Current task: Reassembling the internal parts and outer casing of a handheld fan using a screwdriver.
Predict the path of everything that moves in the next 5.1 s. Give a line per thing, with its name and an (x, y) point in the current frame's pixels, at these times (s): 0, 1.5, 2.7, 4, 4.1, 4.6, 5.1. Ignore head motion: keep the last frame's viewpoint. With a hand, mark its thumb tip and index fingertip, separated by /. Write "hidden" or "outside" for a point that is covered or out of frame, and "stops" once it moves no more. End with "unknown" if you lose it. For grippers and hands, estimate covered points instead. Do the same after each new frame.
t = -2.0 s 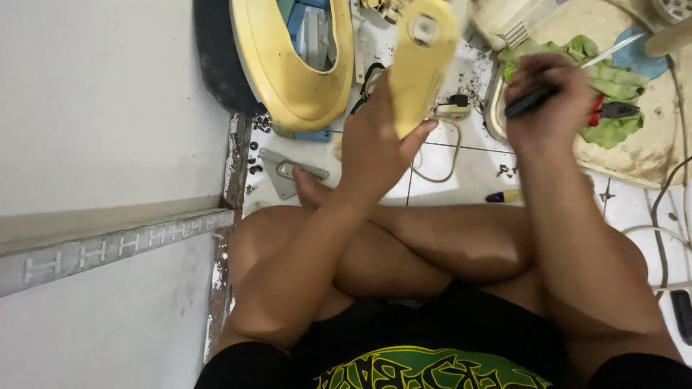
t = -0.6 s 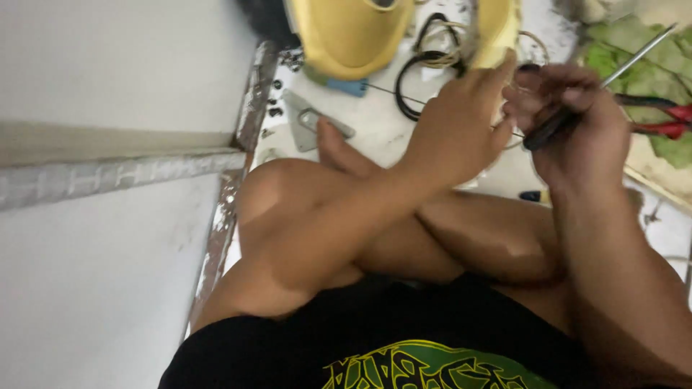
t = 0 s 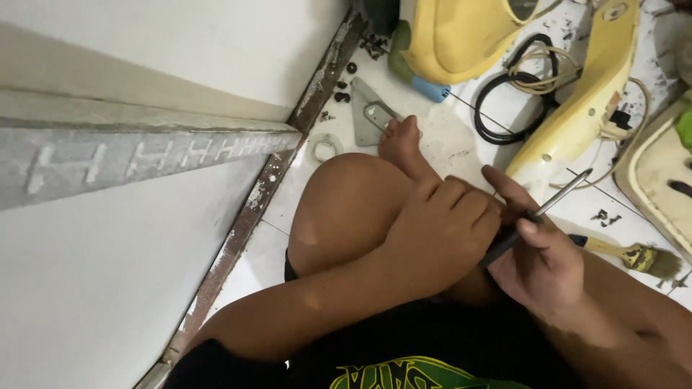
black-handled screwdriver: (528, 221) (490, 27) (628, 5) (614, 23) (617, 23) (609, 21) (625, 24)
large yellow fan base shell: (465, 35) (465, 35) (553, 0) outside outside outside outside
black base plate: (381, 15) (381, 15) (385, 1) outside outside (439, 3) outside
left hand: (487, 225)/(492, 212) (459, 226)/(457, 213) (383, 64)/(360, 10) (427, 74)/(440, 2) (416, 70)/(423, 16) (408, 72)/(385, 36) (375, 19)/(370, 15)
right hand: (526, 230)/(482, 176) (449, 41)/outside (605, 11)/outside (614, 14)/outside (615, 15)/outside (606, 14)/outside (627, 16)/outside

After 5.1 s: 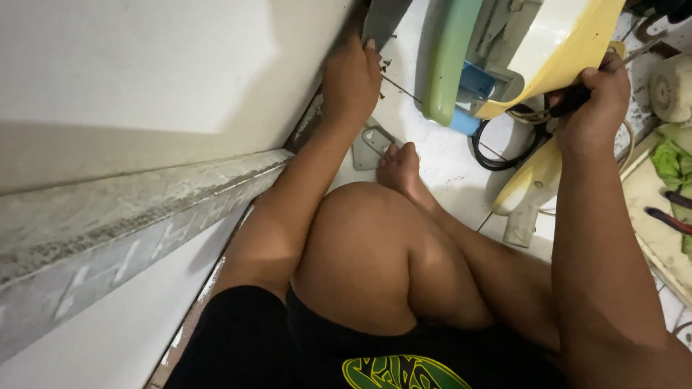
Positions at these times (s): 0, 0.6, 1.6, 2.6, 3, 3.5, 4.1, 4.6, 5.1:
black-handled screwdriver: (592, 82) (595, 73) (572, 251) (551, 244) (542, 245) (538, 247) (532, 248) (531, 250) (558, 253)
large yellow fan base shell: (562, 49) (535, 63) (530, 105) stops
black base plate: (385, 19) (383, 32) (450, 113) (450, 66) stops
left hand: (372, 46)/(366, 41) (361, 63)/(356, 22) (470, 72)/(484, 66) (335, 134)/(347, 101) (350, 135)/(359, 100) (352, 125)/(353, 107) (360, 102)/(350, 104) (357, 108)/(351, 99) (381, 155)/(378, 157)
right hand: (595, 76)/(591, 56) (573, 78)/(570, 66) (560, 260)/(567, 236) (543, 261)/(551, 231) (533, 261)/(539, 234) (529, 261)/(536, 234) (523, 264)/(531, 235) (521, 265)/(529, 236) (545, 269)/(554, 240)

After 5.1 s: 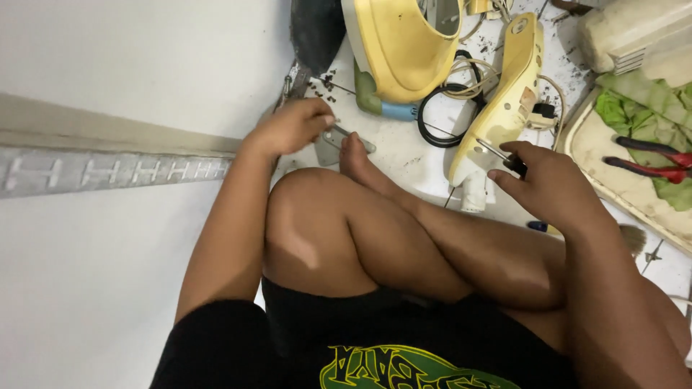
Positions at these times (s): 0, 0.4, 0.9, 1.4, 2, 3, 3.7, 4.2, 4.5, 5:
black-handled screwdriver: (509, 160) (522, 144) (577, 130) (587, 134) (665, 117) (660, 98) (659, 101) (686, 105) (676, 107) (674, 108)
yellow fan neck housing with control panel: (505, 108) (505, 108) (505, 108) (493, 94) (560, 107) (556, 119) (555, 122) (562, 126) (562, 127) (570, 130)
small screw: (335, 121) (455, 140) (554, 130) (558, 129) (639, 105) (636, 86) (636, 90) (631, 94) hidden hidden
left hand: (325, 121)/(328, 125) (447, 145)/(446, 131) (551, 136)/(550, 120) (493, 151)/(464, 95) (515, 175)/(520, 108) (509, 184)/(520, 118) (506, 185)/(521, 119) (508, 190)/(533, 124) (510, 191)/(523, 120) (514, 193)/(537, 126)
right hand: (498, 177)/(507, 151) (511, 164)/(519, 138) (550, 139)/(558, 132) (554, 141)/(566, 130) (632, 113)/(654, 110) (629, 99)/(649, 97) (635, 102)/(654, 95) (639, 102)/(668, 105) (645, 102)/(657, 101) (647, 106)/(668, 100)

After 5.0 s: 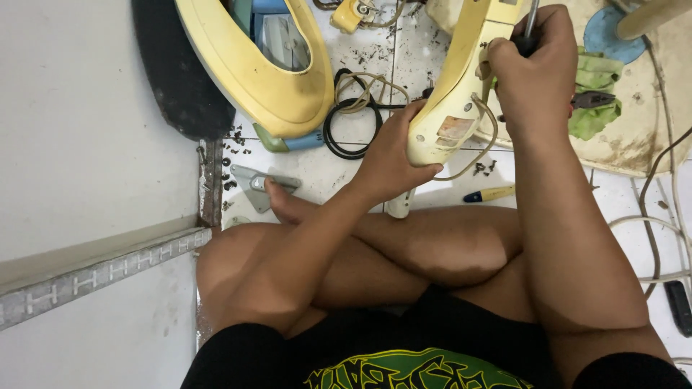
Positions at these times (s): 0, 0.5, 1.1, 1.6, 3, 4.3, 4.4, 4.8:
black-handled screwdriver: (528, 38) (511, 54) (496, 64) (501, 59) (497, 63) (426, 114) (419, 116) (404, 139)
yellow fan neck housing with control panel: (460, 92) (432, 81) (439, 85) (442, 86) (431, 72) (391, 115) (385, 113) (362, 117)
left hand: (435, 171)/(424, 103) (428, 156)/(400, 92) (429, 156)/(404, 93) (431, 153)/(406, 93) (407, 145)/(396, 92) (357, 84)/(390, 71) (331, 75)/(383, 62) (309, 92)/(359, 82)
right hand: (504, 46)/(518, 33) (514, 75)/(528, 39) (507, 84)/(509, 57) (510, 79)/(515, 52) (502, 72)/(497, 63) (437, 129)/(437, 105) (427, 134)/(427, 107) (413, 152)/(413, 128)

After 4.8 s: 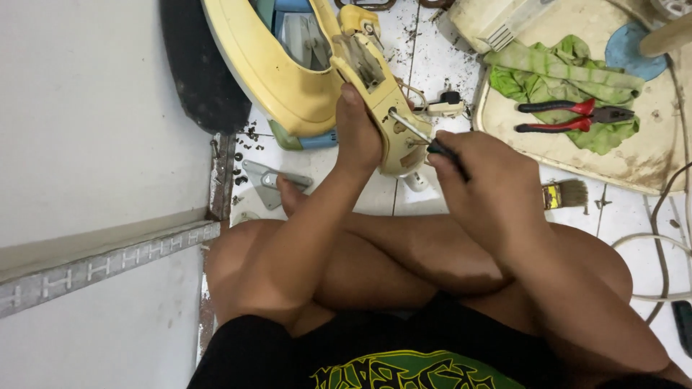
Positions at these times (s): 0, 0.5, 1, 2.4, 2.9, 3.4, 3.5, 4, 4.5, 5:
black-handled screwdriver: (432, 145) (447, 145) (427, 138) (451, 149) (495, 147) (479, 149) (480, 146) (505, 128) (422, 157) (418, 141)
yellow fan neck housing with control panel: (389, 121) (389, 123) (390, 127) (386, 120) (379, 132) (369, 133) (370, 133) (387, 119) (378, 123) (378, 116)
left hand: (342, 92)/(387, 87) (328, 89)/(374, 83) (326, 81)/(390, 77) (380, 101)/(385, 87) (466, 126)/(422, 92) (468, 127)/(430, 91) (465, 124)/(426, 88) (351, 70)/(372, 68) (311, 75)/(338, 61) (320, 72)/(355, 69)
right hand: (441, 157)/(442, 134) (457, 163)/(460, 137) (441, 158)/(440, 136) (448, 168)/(457, 147) (480, 142)/(470, 120) (455, 143)/(448, 136) (446, 146)/(437, 137) (486, 115)/(485, 107) (395, 185)/(429, 131) (394, 174)/(424, 129)

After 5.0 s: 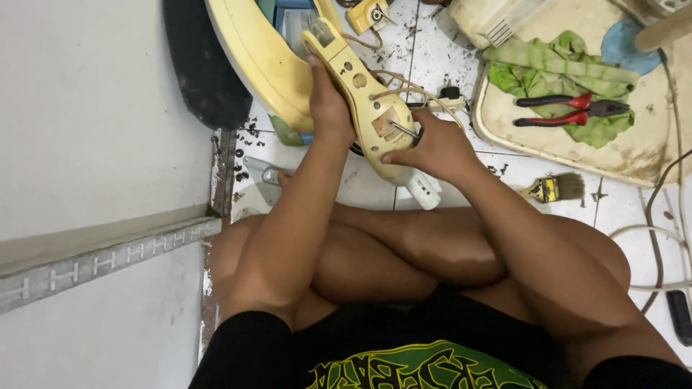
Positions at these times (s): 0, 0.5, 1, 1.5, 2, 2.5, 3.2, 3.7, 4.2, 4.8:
black-handled screwdriver: (411, 133) (436, 113) (441, 115) (452, 121) (445, 121) (452, 113) (450, 93) (468, 93) (487, 93) (421, 148)
yellow fan neck housing with control panel: (370, 108) (413, 107) (418, 108) (426, 91) (426, 91) (426, 91) (426, 91) (426, 91) (426, 91) (420, 89)
left hand: (311, 64)/(346, 61) (367, 76)/(352, 53) (267, 65)/(224, 73) (417, 124)/(415, 125) (407, 132)/(409, 124) (245, 131)/(249, 126) (390, 158)/(366, 119) unknown
right hand: (388, 167)/(416, 121) (410, 129)/(445, 123) (430, 129)/(448, 123) (442, 117)/(426, 98) (436, 123)/(417, 93) (440, 112)/(425, 85) (430, 104)/(427, 82) (447, 98)/(453, 78) (480, 97)/(486, 76) (411, 168)/(448, 109)

